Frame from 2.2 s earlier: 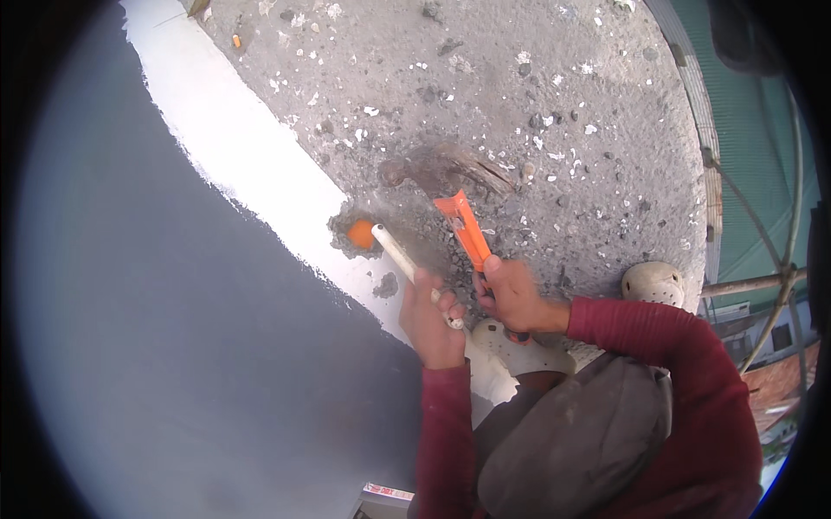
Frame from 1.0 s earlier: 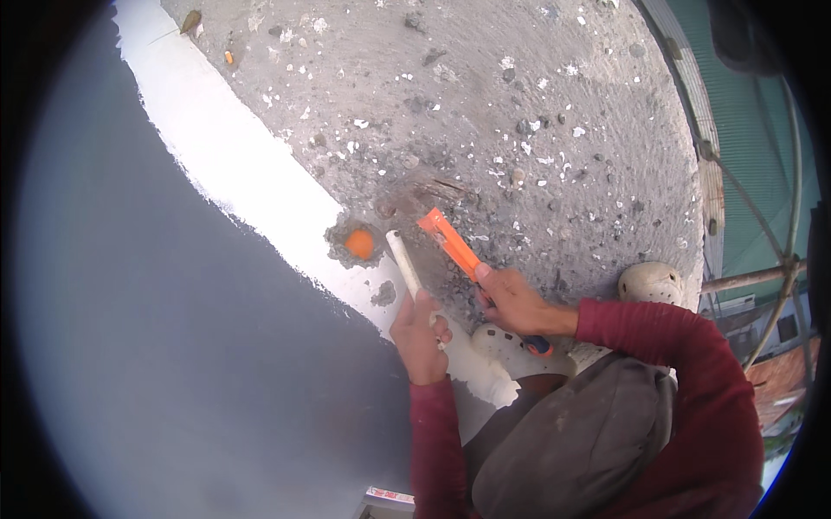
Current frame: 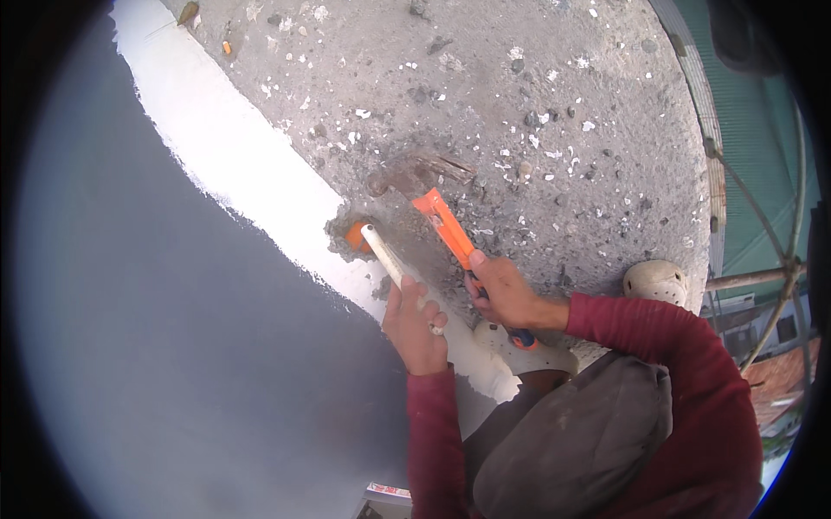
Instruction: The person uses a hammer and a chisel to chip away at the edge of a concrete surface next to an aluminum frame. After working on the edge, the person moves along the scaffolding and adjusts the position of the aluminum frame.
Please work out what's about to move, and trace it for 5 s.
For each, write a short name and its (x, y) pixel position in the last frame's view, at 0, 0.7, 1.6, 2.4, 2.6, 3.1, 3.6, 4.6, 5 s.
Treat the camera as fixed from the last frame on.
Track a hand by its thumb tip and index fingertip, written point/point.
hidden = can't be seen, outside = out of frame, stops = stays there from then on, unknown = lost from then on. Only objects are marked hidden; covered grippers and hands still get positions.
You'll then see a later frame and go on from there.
claw hammer with orange and blue handle: (456, 237) (470, 238) (476, 253) (447, 245) (475, 234) (447, 231) (435, 245) (450, 231) (457, 242)
chisel with white pipe handle: (396, 274) (391, 271) (390, 269) (384, 261) (383, 259) (382, 257) stops
left hand: (410, 280)/(414, 277) (405, 283)/(403, 276) (407, 287)/(404, 275) (400, 273)/(402, 267) (399, 273)/(400, 266) (399, 271)/(399, 263) (394, 272)/(398, 267) stops
right hand: (470, 250)/(485, 301) (486, 252)/(490, 297) (480, 266)/(479, 308) (466, 252)/(473, 295) (481, 242)/(483, 292) (465, 239)/(477, 290) (457, 242)/(478, 289) (463, 241)/(467, 289) (460, 253)/(465, 298)

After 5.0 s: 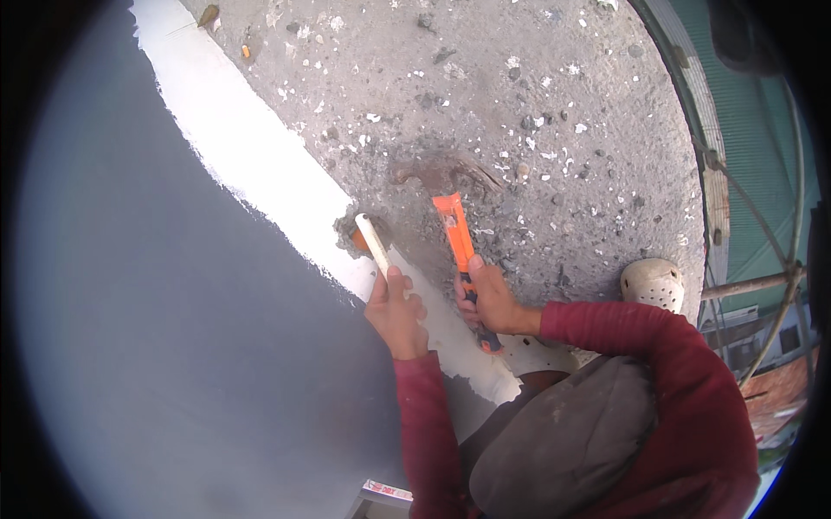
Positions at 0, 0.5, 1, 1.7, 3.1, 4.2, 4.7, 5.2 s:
claw hammer with orange and blue handle: (460, 243) (452, 226) (435, 236) (424, 238) (457, 218) (455, 247) (471, 237) (435, 246)
chisel with white pipe handle: (382, 258) (381, 250) (375, 247) (377, 253) (400, 235) stops
left hand: (395, 271)/(398, 266) (391, 263)/(399, 262) (384, 262)/(395, 262) (384, 265)/(393, 263) (408, 253)/(421, 250) stops
right hand: (462, 252)/(467, 297) (466, 241)/(472, 283) (446, 251)/(460, 287) (444, 249)/(459, 292) (470, 231)/(481, 279) (472, 281)/(486, 295) (485, 258)/(498, 293) (453, 270)/(472, 281)

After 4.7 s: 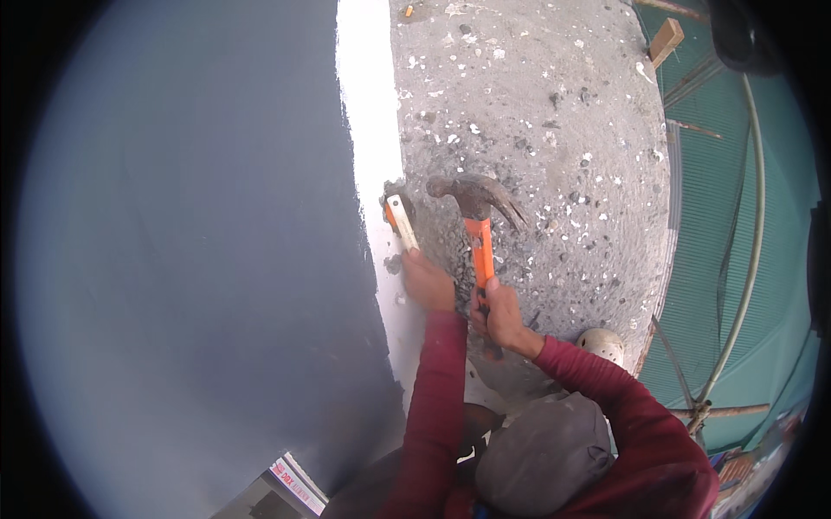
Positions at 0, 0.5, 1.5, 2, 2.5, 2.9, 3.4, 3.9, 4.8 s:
claw hammer with orange and blue handle: (483, 258) (448, 252) (452, 258) (442, 244) (438, 245) (449, 243) (493, 230) (499, 247) (479, 157)
chisel with white pipe handle: (408, 236) (407, 233) (403, 231) (400, 230) (399, 231) (398, 226) (422, 224) (423, 251) (448, 288)
left hand: (413, 251)/(415, 253) (411, 248)/(418, 250) (409, 245)/(415, 247) (407, 244)/(412, 246) (406, 244)/(411, 247) (405, 243)/(406, 243) (417, 229)/(438, 236) (427, 260)/(433, 272) (456, 303)/(460, 309)
right hand: (489, 278)/(478, 315) (458, 276)/(458, 298) (455, 267)/(453, 285) (451, 266)/(450, 284) (449, 265)/(451, 284) (454, 258)/(452, 280) (500, 248)/(490, 285) (506, 261)/(496, 299) (490, 200)/(486, 179)

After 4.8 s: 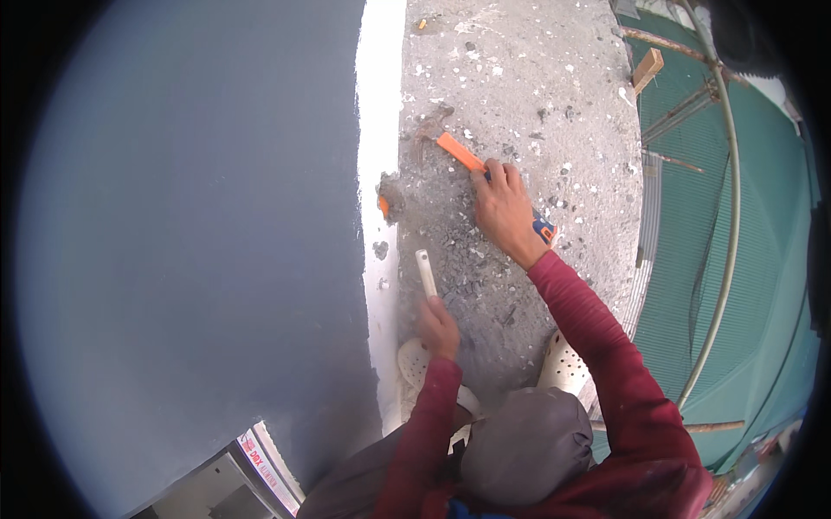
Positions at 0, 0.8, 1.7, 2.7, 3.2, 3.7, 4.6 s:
claw hammer with orange and blue handle: (470, 160) (474, 163) (474, 163) (474, 163) (474, 167) (483, 210) (442, 251)
chisel with white pipe handle: (428, 284) (440, 284) (435, 286) (419, 285) (415, 254) (400, 222) (393, 226)
left hand: (435, 299)/(438, 306) (444, 298)/(447, 305) (442, 299)/(444, 306) (424, 296)/(431, 293) (423, 262)/(433, 271) (410, 234)/(414, 244) (400, 239)/(404, 248)
right hand: (476, 199)/(474, 180) (415, 215)/(408, 215) (407, 217)/(405, 217) (418, 216)/(412, 211) (500, 208)/(509, 188) (502, 230)/(504, 251) (453, 278)/(451, 298)

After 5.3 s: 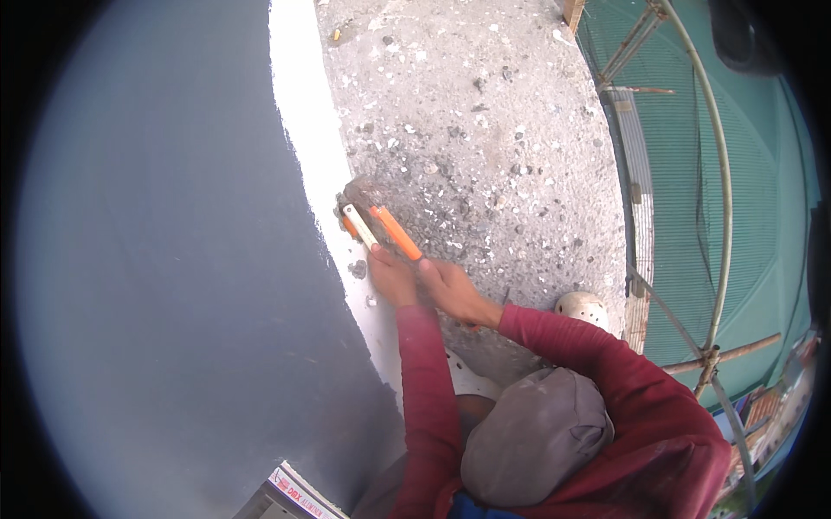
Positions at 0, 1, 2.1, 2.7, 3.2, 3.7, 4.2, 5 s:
claw hammer with orange and blue handle: (403, 240) (459, 208) (415, 139) stops
chisel with white pipe handle: (366, 235) (367, 241) (417, 323) (409, 405) (385, 411) hidden hidden hidden
left hand: (375, 247)/(385, 252) (388, 257)/(394, 271) (424, 333)/(439, 338) (402, 421)/(393, 425) (381, 437)/(374, 428) outside (204, 518)/(191, 508) (228, 464)/(221, 448)
right hand: (421, 261)/(423, 281) (473, 235)/(477, 262) (391, 255)/(383, 236) (368, 208)/(360, 187) (399, 245)/(378, 222) (375, 233)/(367, 230) (392, 239)/(390, 239) (418, 158)/(416, 134)

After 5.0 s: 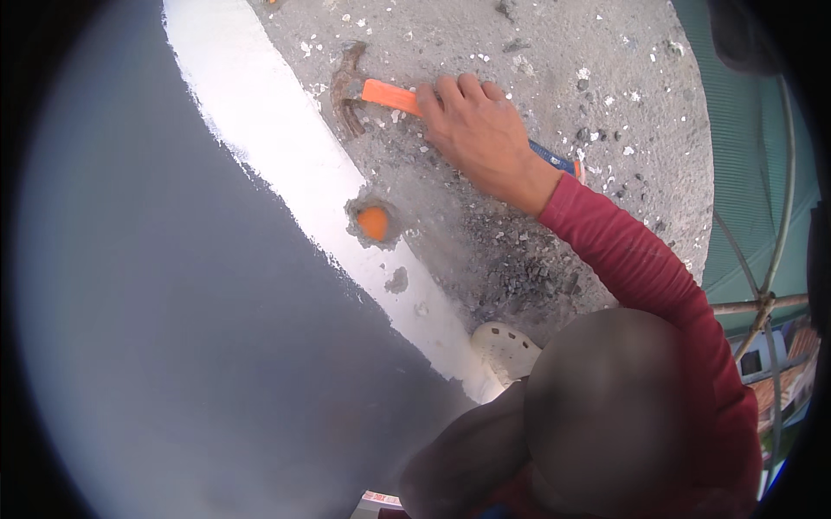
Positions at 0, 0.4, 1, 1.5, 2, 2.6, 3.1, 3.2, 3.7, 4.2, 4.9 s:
claw hammer with orange and blue handle: (418, 104) (497, 178) (475, 197) (467, 199) (456, 231) (477, 209) (472, 191) (467, 193) (474, 227) (478, 226) (463, 235)
chisel with white pipe handle: hidden (418, 296) (424, 258) (419, 257) (420, 259) (413, 258) (417, 264) (417, 264) (415, 264) (413, 270) (437, 260)
left hand: (319, 506)/(309, 485) (418, 323)/(442, 315) (426, 277)/(445, 272) (422, 274)/(443, 269) (420, 277)/(441, 272) (413, 275)/(436, 270) (419, 280)/(440, 275) (420, 279)/(441, 275) (417, 282)/(438, 277) (411, 287)/(437, 284) (440, 270)/(454, 268)
right hand: (438, 128)/(426, 95) (491, 203)/(495, 189) (487, 215)/(484, 222) (464, 220)/(479, 228) (464, 240)/(482, 240) (475, 224)/(491, 237) (470, 206)/(487, 219) (467, 209)/(485, 221) (462, 242)/(478, 247) (473, 247)/(487, 249) (463, 253)/(478, 250)

